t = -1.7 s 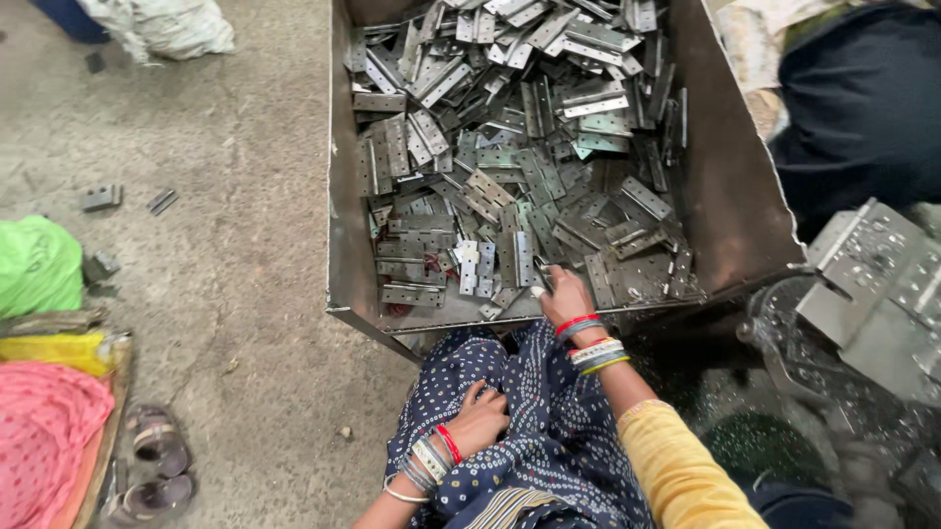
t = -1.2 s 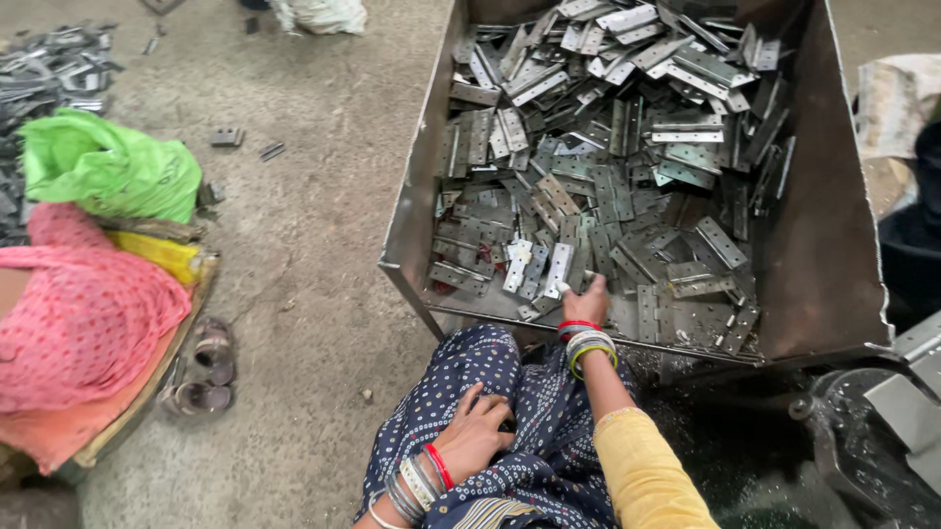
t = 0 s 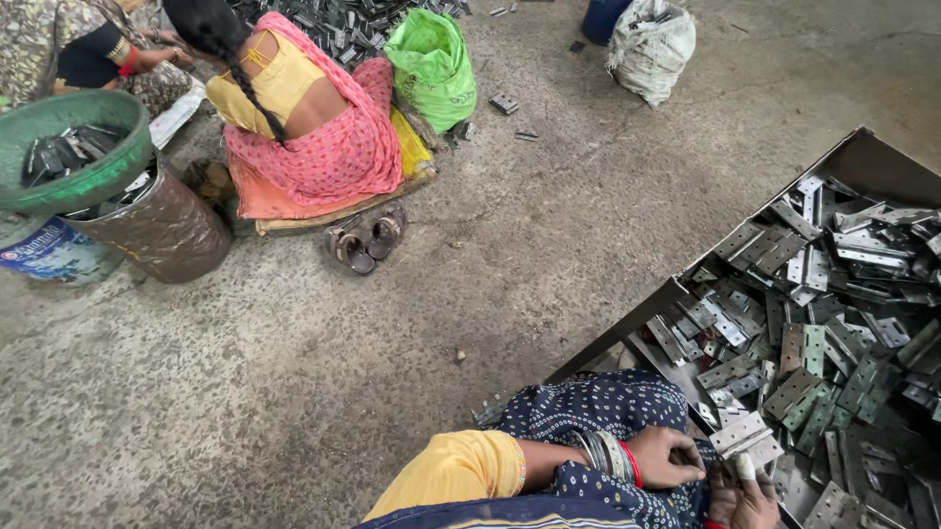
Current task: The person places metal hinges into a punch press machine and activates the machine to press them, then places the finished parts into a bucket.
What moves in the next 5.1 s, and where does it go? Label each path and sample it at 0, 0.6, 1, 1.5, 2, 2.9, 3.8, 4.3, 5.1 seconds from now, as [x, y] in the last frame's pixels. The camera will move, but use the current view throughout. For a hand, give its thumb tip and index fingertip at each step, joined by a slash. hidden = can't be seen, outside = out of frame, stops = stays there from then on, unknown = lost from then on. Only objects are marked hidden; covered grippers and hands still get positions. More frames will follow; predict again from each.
steel butt hinge: [745, 441] [742, 450] [743, 455] [740, 461] [731, 474] [743, 499] [754, 515] [745, 512] outside
left hand: [702, 478]/[697, 473] [681, 477]/[691, 473] [661, 493]/[687, 482] [651, 499]/[676, 483] [645, 510]/[662, 502] outside [590, 399]/[605, 388] [599, 413]/[608, 403] outside
right hand: [749, 449]/[751, 445] [749, 458]/[751, 459] [748, 465]/[755, 464] [744, 474]/[745, 471] [727, 507]/[741, 502] [739, 522]/[748, 519] outside outside outside

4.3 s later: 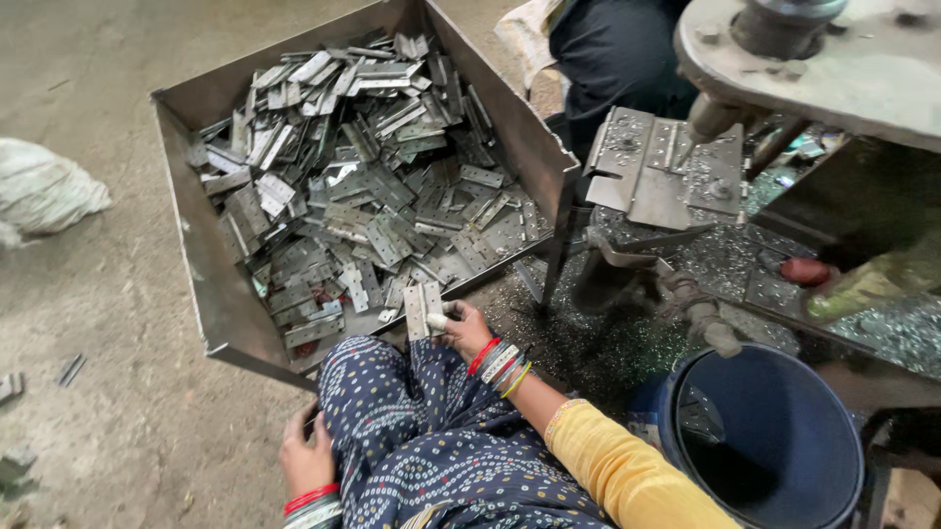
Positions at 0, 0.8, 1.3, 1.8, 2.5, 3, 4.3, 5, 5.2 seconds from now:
steel butt hinge: [423, 310] [656, 230] [689, 218] [711, 196] [705, 190] [703, 187] [697, 170] stops
cloth-wrapped press lever: [698, 312] hidden hidden [755, 306] hidden hidden [725, 378] [743, 319] [738, 319]
left hand: [318, 417]/[313, 403] [353, 250]/[351, 207] [592, 269]/[596, 242] [719, 229]/[711, 193] [701, 232]/[693, 196] [682, 246]/[687, 198] [689, 212]/[669, 168] [713, 231]/[687, 189] [711, 230]/[686, 181]
right hand: [434, 317]/[437, 310] [666, 247]/[666, 236] [704, 241]/[708, 232] [740, 321]/[778, 306] [704, 274]/[742, 238] [713, 258]/[713, 224] [710, 400]/[751, 384] [754, 360]/[776, 340] [748, 359]/[771, 338]

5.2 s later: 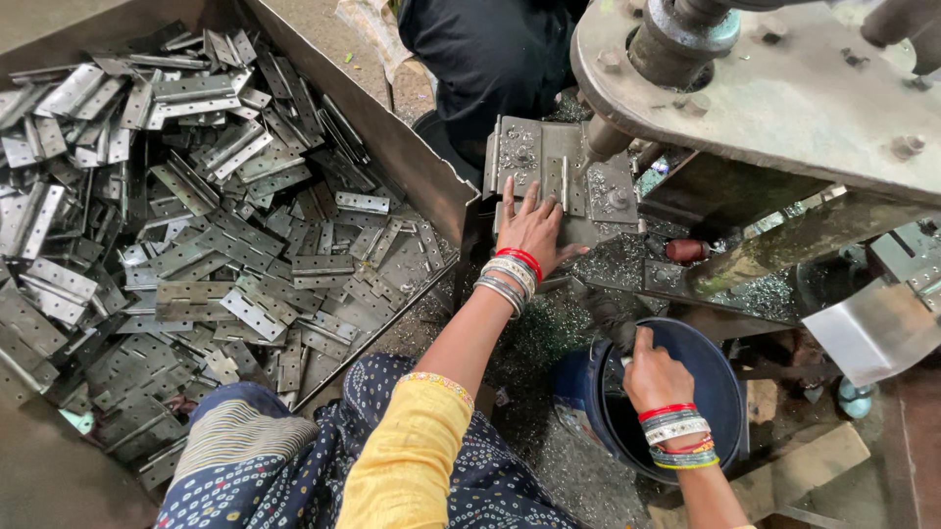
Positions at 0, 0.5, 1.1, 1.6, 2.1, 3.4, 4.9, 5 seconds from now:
steel butt hinge: [565, 185] [562, 181] [562, 160] [559, 155] [571, 233] [562, 210] [562, 178] [566, 174]
cloth-wrapped press lever: [617, 320] [605, 352] [603, 352] [593, 359] [624, 312] [620, 300] [595, 348] [601, 345]
left hand: [588, 252]/[556, 199] [586, 255]/[557, 203] [582, 237]/[552, 185] [586, 228]/[556, 178] [566, 274]/[574, 257] [572, 248]/[553, 229] [566, 216]/[553, 197] [561, 218]/[549, 197]
right hand: [634, 361]/[647, 337] [621, 383]/[636, 354] [613, 389]/[631, 357] [597, 396]/[624, 364] [623, 351]/[657, 308] [624, 333]/[651, 292] [613, 378]/[629, 360] [617, 382]/[632, 364]

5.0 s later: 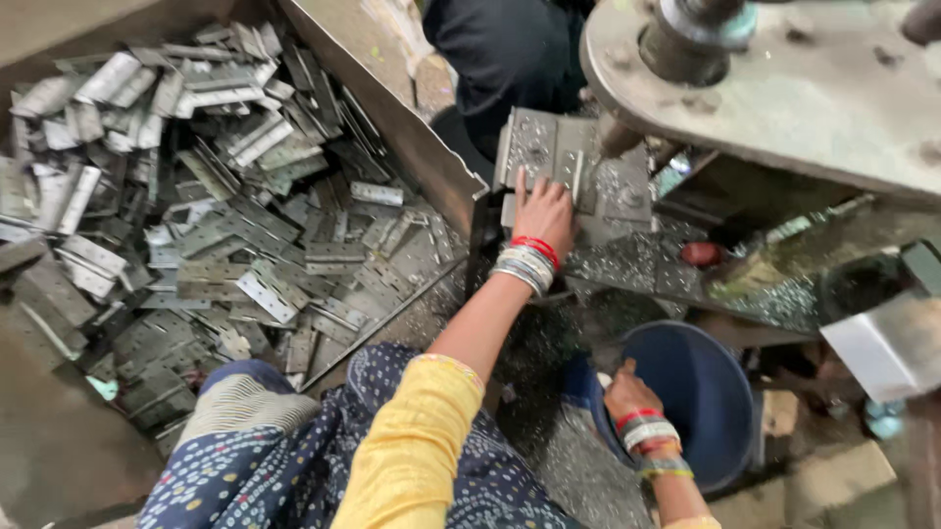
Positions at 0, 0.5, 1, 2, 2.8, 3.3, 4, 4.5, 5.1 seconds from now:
steel butt hinge: [576, 179] [566, 176] [562, 179] [568, 157] stops
cloth-wrapped press lever: [606, 353] [620, 331] [602, 360] [602, 358] [619, 312] [606, 298] [604, 298] [604, 294] [613, 316]
left hand: [570, 223]/[559, 201] [548, 206]/[553, 207] [556, 228]/[551, 195] [548, 264]/[540, 227] [381, 409]/[390, 354] [394, 415]/[409, 356] [401, 415]/[416, 360] [404, 413]/[416, 356] [372, 390]/[370, 346]
right hand: [620, 391]/[636, 374] [632, 366]/[651, 348] [615, 391]/[627, 369] [608, 390]/[628, 370] [611, 346]/[653, 326] [608, 327]/[642, 306] [608, 325]/[635, 311] [609, 322]/[641, 304] [434, 341]/[446, 297]

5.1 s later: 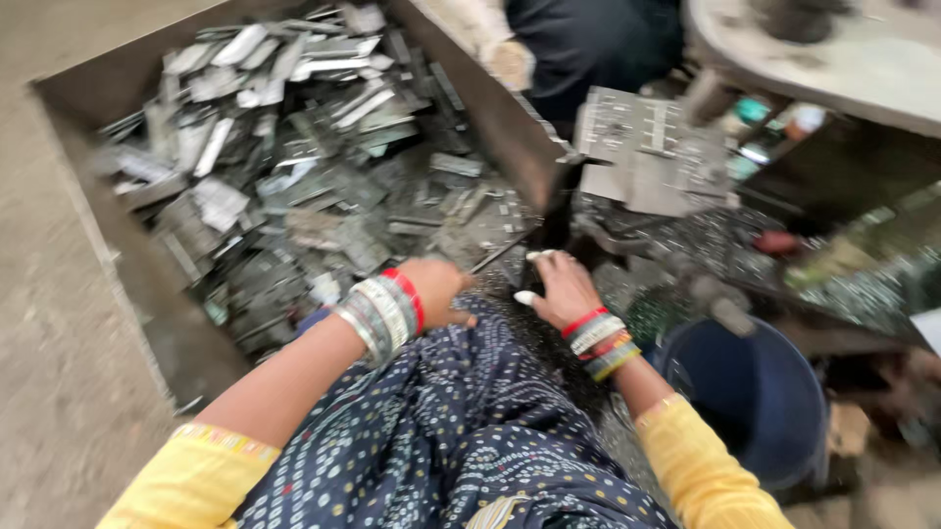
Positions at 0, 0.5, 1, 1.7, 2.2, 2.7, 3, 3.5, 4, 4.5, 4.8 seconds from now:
steel butt hinge: [472, 239] [469, 235] [452, 234] [469, 258] [495, 262] [660, 202] [664, 184] [668, 192] [676, 187] [677, 188] [680, 174]
left hand: [467, 325]/[466, 288] [424, 217]/[417, 209] [430, 233]/[408, 216] [459, 250]/[466, 237] [486, 261]/[492, 263] [503, 284]/[505, 279] [505, 289]/[505, 281] [504, 291]/[505, 282] [546, 315]/[536, 283] [675, 236]/[661, 197] [681, 218]/[661, 176]
right hand: [522, 294]/[536, 254] [449, 270]/[454, 248] [474, 237]/[472, 229] [497, 266]/[486, 251] [534, 303]/[510, 265] [678, 237]/[665, 206] [684, 201]/[661, 179] [694, 225]/[676, 204] [676, 257]/[684, 223] [711, 314]/[749, 297] [712, 326]/[749, 305]

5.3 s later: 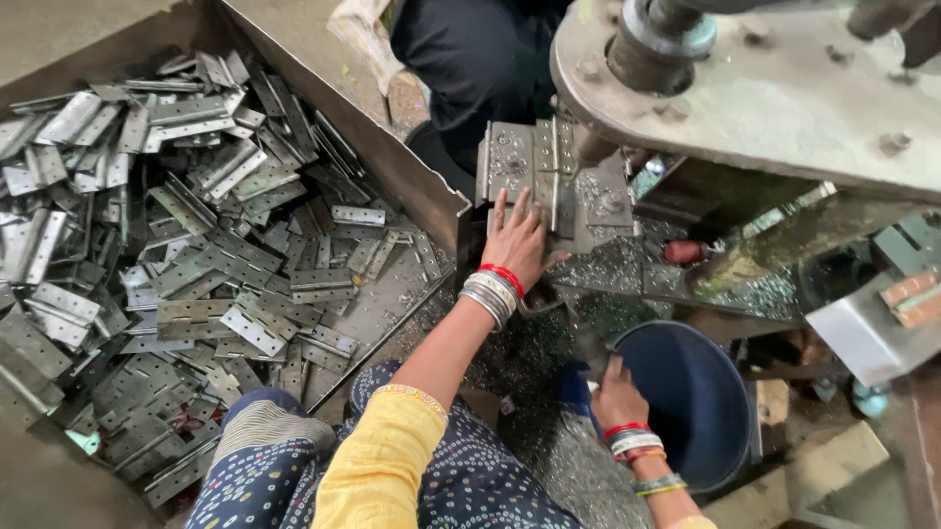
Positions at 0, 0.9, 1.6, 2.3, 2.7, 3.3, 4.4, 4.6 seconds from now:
steel butt hinge: [554, 203] [558, 185] [546, 177] [548, 176] [545, 165] [552, 223] [550, 220] [550, 214]
cloth-wrapped press lever: [594, 348] [593, 351] [600, 353] [610, 330] [600, 332] [607, 324] [613, 321] [614, 320]
left hand: [571, 255]/[544, 204] [575, 252]/[544, 200] [571, 234]/[539, 185] [581, 241]/[542, 196] [574, 223]/[542, 175] [561, 282]/[555, 253] [553, 255]/[538, 236] [543, 241]/[540, 225]
right hand: [597, 386]/[620, 352] [607, 382]/[626, 349] [611, 380]/[625, 348] [621, 363]/[633, 324] [621, 376]/[635, 344] [615, 358]/[641, 321] [571, 288]/[576, 254] [627, 355]/[651, 340]

